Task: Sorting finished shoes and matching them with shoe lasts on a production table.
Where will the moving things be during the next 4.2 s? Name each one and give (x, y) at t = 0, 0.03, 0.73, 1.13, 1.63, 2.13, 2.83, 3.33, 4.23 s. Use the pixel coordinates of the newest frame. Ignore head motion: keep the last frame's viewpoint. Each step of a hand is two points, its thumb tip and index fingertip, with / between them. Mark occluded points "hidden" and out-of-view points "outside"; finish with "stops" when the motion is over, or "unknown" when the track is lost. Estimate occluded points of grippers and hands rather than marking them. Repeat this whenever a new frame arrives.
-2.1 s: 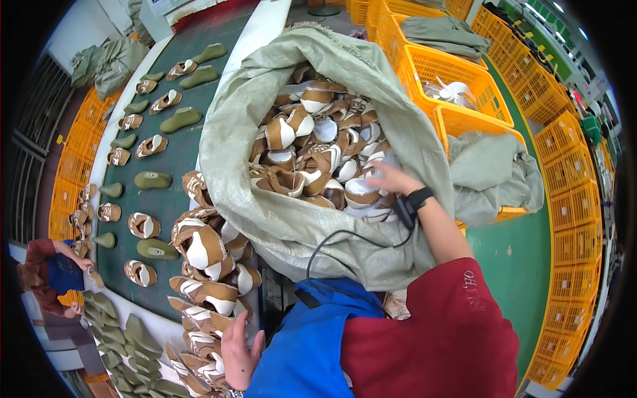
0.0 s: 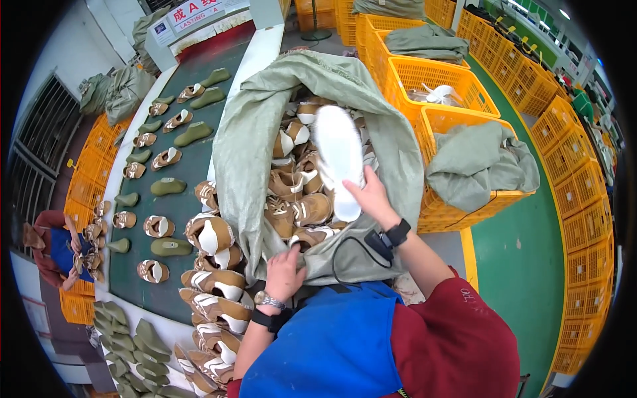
brown and white shoe: (338, 161) (325, 166) (262, 233) (257, 236) (338, 284) (201, 270) (198, 282) (199, 284) (188, 277)
brown and white shoe: hidden hidden (393, 165) (361, 144) (304, 252) hidden hidden hidden hidden
brown and white shoe: hidden hidden (312, 166) (312, 166) (312, 166) (315, 165) (343, 166) (339, 152) hidden
left hand: (302, 266)/(296, 249) (304, 260)/(292, 241) (287, 261)/(256, 236) (268, 264)/(267, 255) (309, 310)/(317, 288) (216, 296)/(201, 282) (210, 309)/(191, 296) (208, 308)/(201, 303) (202, 298)/(187, 286)
right hand: (346, 188)/(354, 175) (337, 193)/(346, 178) (401, 179)/(407, 165) (395, 163)/(384, 148) (335, 247)/(314, 236) (299, 199)/(294, 189) (321, 217)/(324, 200) (361, 154)/(353, 150) (265, 282)/(257, 277)

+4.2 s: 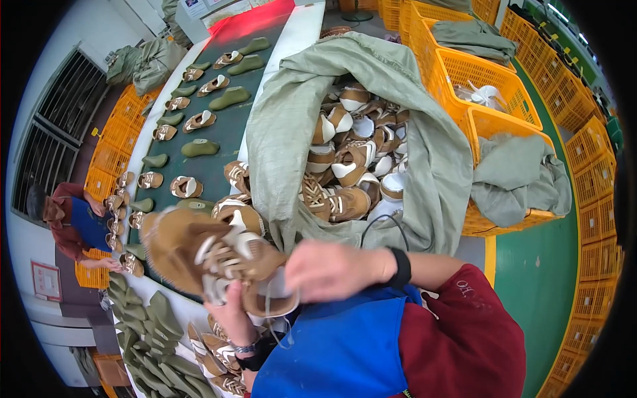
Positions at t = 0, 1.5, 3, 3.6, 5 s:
brown and white shoe: (219, 261) (213, 300) (225, 301) (231, 297) hidden
brown and white shoe: (352, 161) (361, 155) (363, 179) (370, 162) (370, 162)
brown and white shoe: (336, 202) (336, 202) hidden (323, 171) hidden
left hand: (233, 284)/(217, 270) (224, 321)/(197, 300) (239, 324)/(213, 301) (243, 321)/(217, 299) unknown
right hand: (307, 276)/(298, 269) (374, 167)/(379, 154) (391, 142)/(382, 136) (335, 210)/(349, 208) (349, 214)/(355, 199)

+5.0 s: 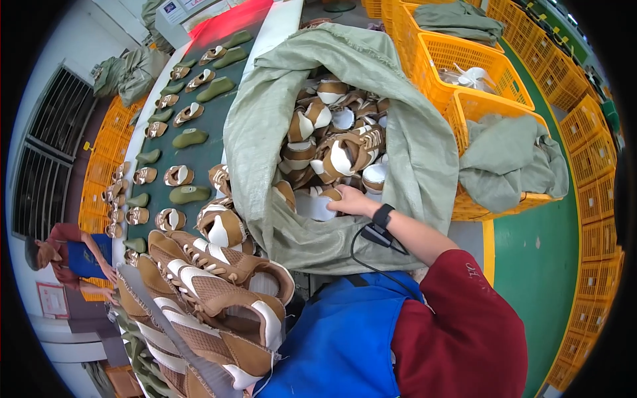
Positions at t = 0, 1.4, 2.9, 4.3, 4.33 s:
brown and white shoe: hidden outside (131, 334) stops
brown and white shoe: (318, 202) (186, 212) (226, 228) (229, 204) (225, 201)
green shoe last: hidden (144, 340) (169, 306) (179, 243) (176, 243)
right hand: (331, 206)/(337, 189) (187, 221)/(179, 212) (207, 260)/(203, 228) (215, 228)/(217, 196) (209, 221)/(209, 191)

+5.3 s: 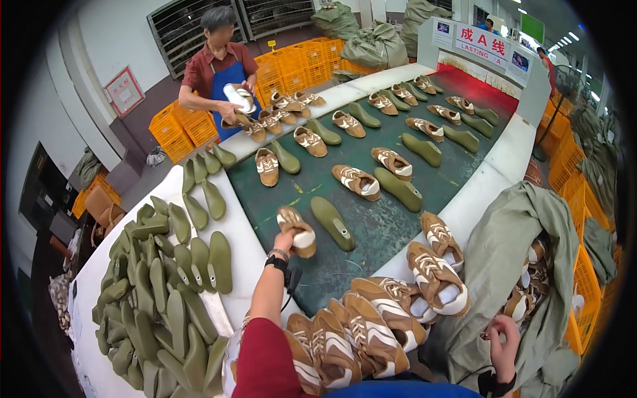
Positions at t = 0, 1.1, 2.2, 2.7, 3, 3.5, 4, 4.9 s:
brown and white shoe: (297, 232) (313, 201) stops
brown and white shoe: hidden hidden (522, 324) (520, 304) (517, 285) (493, 274) (382, 307) (359, 313)
brown and white shoe: hidden hidden hidden hidden hidden hidden (534, 308) (548, 303)
left hand: (293, 228)/(293, 230) outside (276, 394)/(241, 380) (308, 395)/(270, 385) (373, 370)/(381, 352) (382, 369)/(386, 352) (371, 371)/(375, 351) (380, 365)/(384, 349)
right hand: (492, 333)/(497, 323) (438, 335)/(434, 329) (377, 362)/(385, 338) (524, 306)/(530, 303) (493, 313)/(499, 308) (541, 305)/(518, 293) (448, 346)/(452, 328) (558, 313)/(553, 305)

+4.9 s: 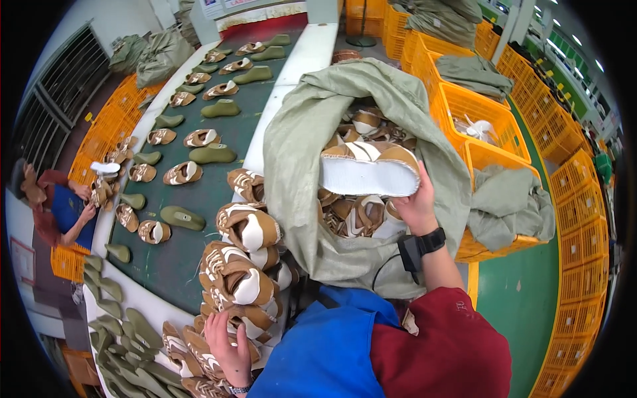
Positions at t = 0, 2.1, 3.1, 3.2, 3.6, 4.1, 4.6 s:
brown and white shoe: (369, 169) (231, 268) (167, 317) (155, 315) (106, 320) stops
green shoe last: (143, 328) (143, 328) (143, 328) (143, 328) (143, 328) (142, 322) (186, 252)
left hand: (241, 329)/(226, 315) (210, 326)/(166, 309) outside outside outside outside outside
right hand: (419, 164)/(399, 162) (312, 188)/(273, 197) (163, 316)/(166, 302) (142, 321)/(145, 308) (111, 317)/(106, 308) (150, 320)/(142, 310) (199, 251)/(193, 240)

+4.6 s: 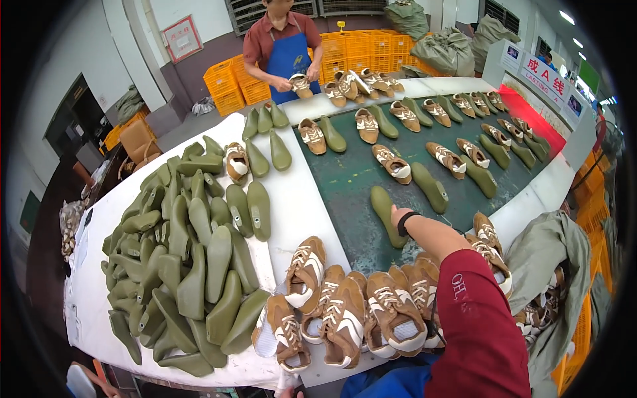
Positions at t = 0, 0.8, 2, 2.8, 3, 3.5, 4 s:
green shoe last: (387, 214) (414, 224) stops
brown and white shoe: hidden (468, 314) (447, 310) (318, 326) (347, 294) (365, 198) (385, 195)
left hand: (301, 390)/(294, 385) (398, 357)/(401, 332) (404, 342)/(392, 328) (258, 343)/(251, 332) (286, 320)/(280, 309) (351, 300)/(337, 282) (394, 327)/(378, 300)
right hand: (396, 225)/(398, 213) (484, 311)/(478, 301) (486, 315)/(483, 304) (393, 282)/(381, 304) (416, 248)/(392, 266) (394, 175)/(385, 179) (392, 198)/(384, 184)

